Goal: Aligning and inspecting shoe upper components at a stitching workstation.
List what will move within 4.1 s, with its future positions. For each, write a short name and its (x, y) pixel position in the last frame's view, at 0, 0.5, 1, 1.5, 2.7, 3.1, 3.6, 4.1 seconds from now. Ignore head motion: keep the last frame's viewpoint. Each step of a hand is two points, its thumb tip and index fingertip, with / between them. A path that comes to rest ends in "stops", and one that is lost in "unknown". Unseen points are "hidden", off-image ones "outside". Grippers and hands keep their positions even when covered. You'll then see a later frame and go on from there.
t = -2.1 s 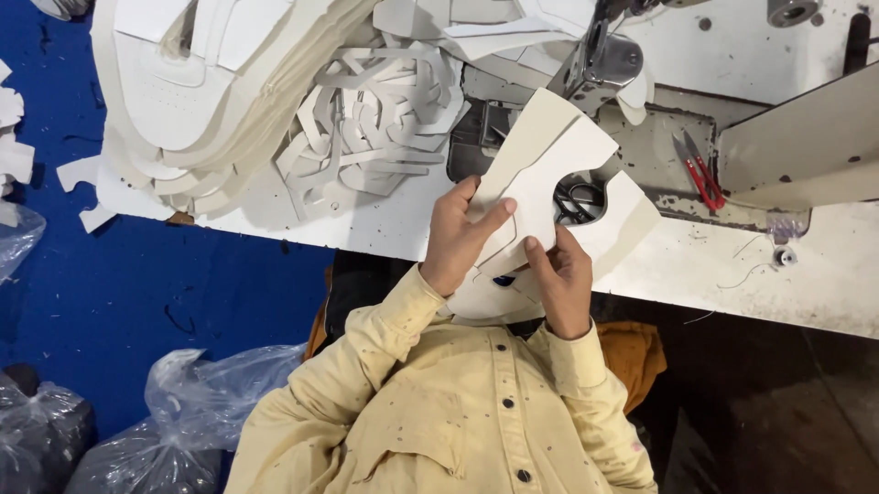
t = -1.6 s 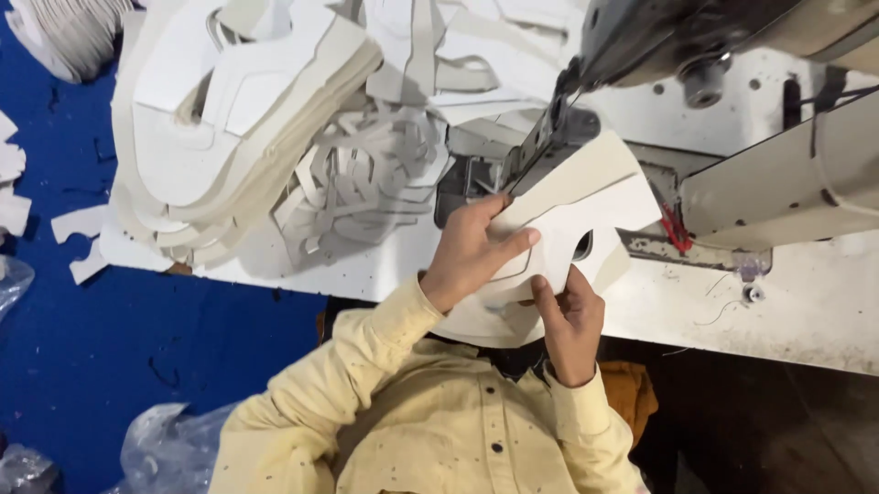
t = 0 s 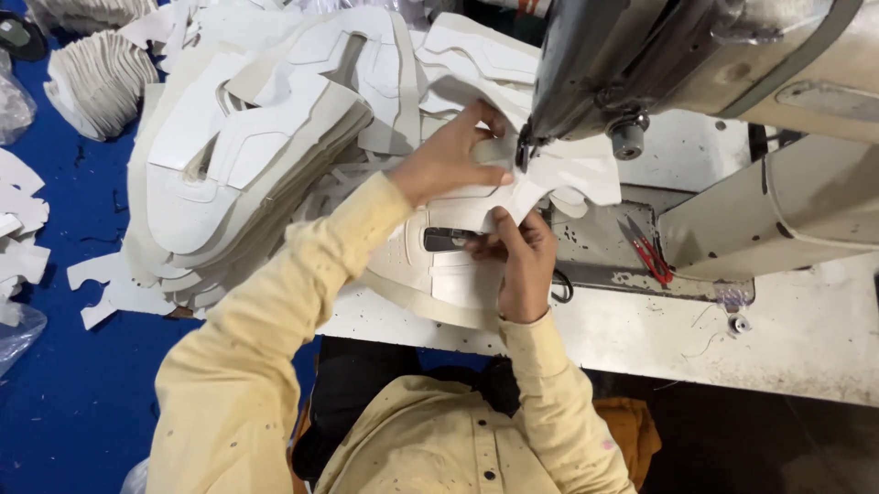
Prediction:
white shoe upper with cream lining: (481, 226) (477, 243) (472, 238) (494, 236) (517, 232) stops
white shoe upper with cream lining: (464, 93) (464, 93) (464, 93) (464, 93) (430, 156) (342, 135) (334, 147) (328, 176)
black scissors: (559, 284) hidden hidden hidden hidden (495, 307) (467, 256) (482, 265)
left hand: (511, 178)/(503, 135) (507, 198)/(494, 163) (507, 178)/(493, 142) (502, 174)/(481, 141) (441, 144)/(443, 146) (399, 189)/(380, 178) (396, 200)/(333, 166) (384, 225)/(345, 177)
right hand: (501, 210)/(489, 212) (517, 211)/(504, 208) (524, 190)/(508, 221) (580, 258)/(574, 240) (513, 323)/(513, 306) (480, 309)/(483, 315) (451, 295)/(464, 280) (471, 303)/(492, 283)

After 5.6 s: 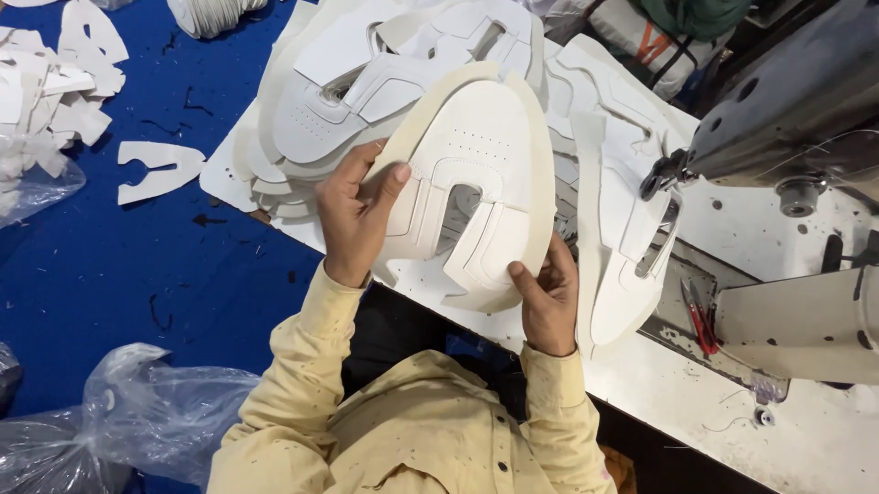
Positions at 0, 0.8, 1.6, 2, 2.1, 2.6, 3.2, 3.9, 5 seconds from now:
white shoe upper with cream lining: (467, 185) (459, 194) (460, 196) stops
left hand: (406, 167)/(394, 142) (396, 169)/(386, 155) (398, 163)/(390, 151) (398, 165)/(390, 151) (400, 165)/(390, 151) (400, 166)/(389, 152) (400, 167)/(389, 153) (401, 167)/(390, 152) (397, 168)/(388, 159)

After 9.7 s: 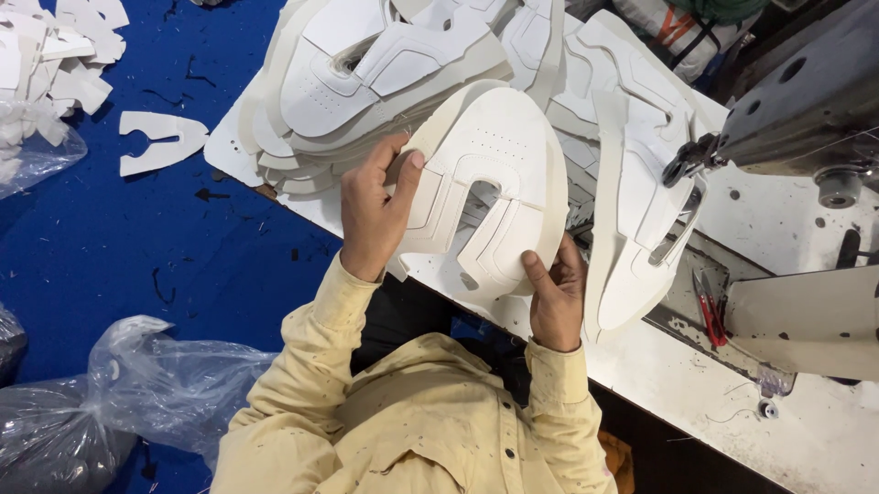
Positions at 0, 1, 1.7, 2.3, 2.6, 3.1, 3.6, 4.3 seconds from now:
white shoe upper with cream lining: (646, 220) (646, 220) (646, 220) (646, 220) (646, 220) (646, 220) (646, 220) (688, 235)
white shoe upper with cream lining: (483, 189) (484, 193) (484, 192) (484, 194) (486, 197) (540, 22) (554, 28) (554, 28)
left hand: (420, 154)/(414, 142) (425, 154)/(413, 143) (424, 156)/(414, 144) (425, 157)/(416, 144) (432, 157)/(425, 145) outside (578, 202)/(581, 191) (644, 228)/(642, 210)
right hand: (527, 255)/(539, 224) (530, 253)/(540, 223) (529, 253)/(539, 223) (529, 252)/(538, 223) (534, 254)/(540, 226) (564, 309)/(550, 299) (636, 330)/(648, 318) (693, 292)/(734, 275)

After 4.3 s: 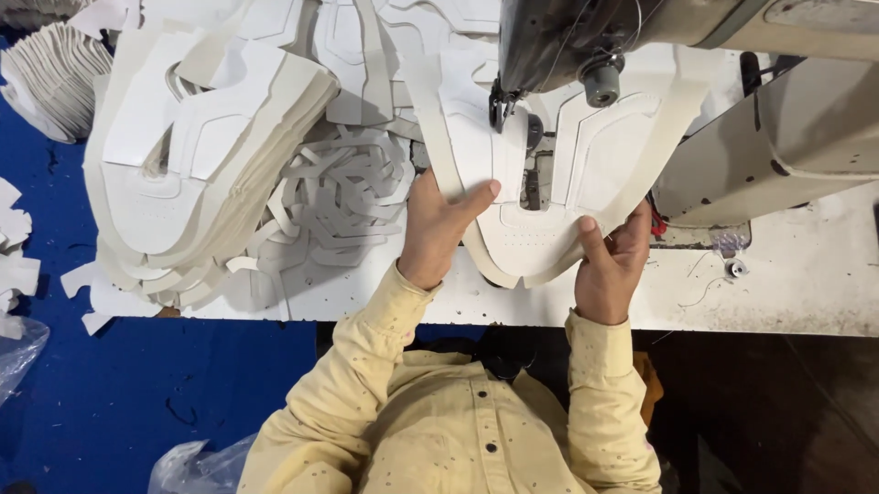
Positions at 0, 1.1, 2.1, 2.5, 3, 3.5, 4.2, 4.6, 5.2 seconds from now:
white shoe upper with cream lining: (543, 172) (535, 173) (531, 180) (523, 178) (532, 168) (532, 167) (531, 157) (534, 134) (482, 128)
left hand: (495, 187)/(493, 167) (494, 188)/(488, 161) (495, 166)/(493, 152) (488, 161)/(489, 150) (497, 164)/(493, 149) (500, 170)/(494, 150) (495, 152)/(496, 140) (497, 128)/(498, 112) (515, 217)/(513, 214)
right hand: (584, 217)/(619, 179) (583, 213)/(607, 178) (579, 221)/(606, 187) (580, 211)/(603, 178) (585, 203)/(613, 164) (583, 208)/(616, 170) (580, 197)/(616, 160) (585, 170)/(616, 135) (555, 158)/(573, 121)

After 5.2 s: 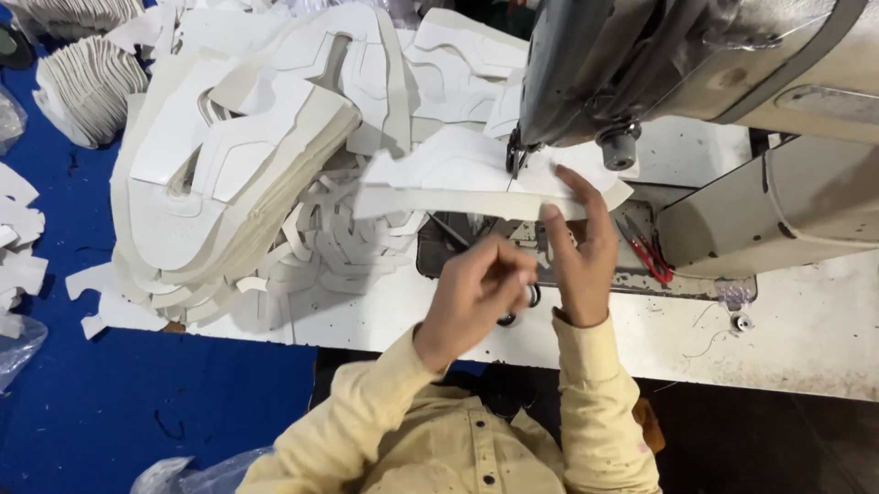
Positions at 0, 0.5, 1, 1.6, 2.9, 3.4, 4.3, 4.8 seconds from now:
white shoe upper with cream lining: (488, 172) (490, 183) (492, 213) (505, 199) (501, 193) (504, 189) (495, 168) (515, 159)
left hand: (516, 261)/(514, 257) (442, 175)/(433, 143) (482, 252)/(470, 206) (493, 252)/(481, 215) (487, 211)/(487, 183) (493, 179)/(491, 155) (481, 198)/(475, 163) (484, 145)/(499, 127)
right hand: (557, 205)/(576, 170) (554, 189)/(558, 162) (539, 182)/(549, 145) (588, 263)/(561, 251) (547, 233)/(547, 223) (546, 214)/(544, 203) (517, 192)/(544, 147) (535, 182)/(566, 151)

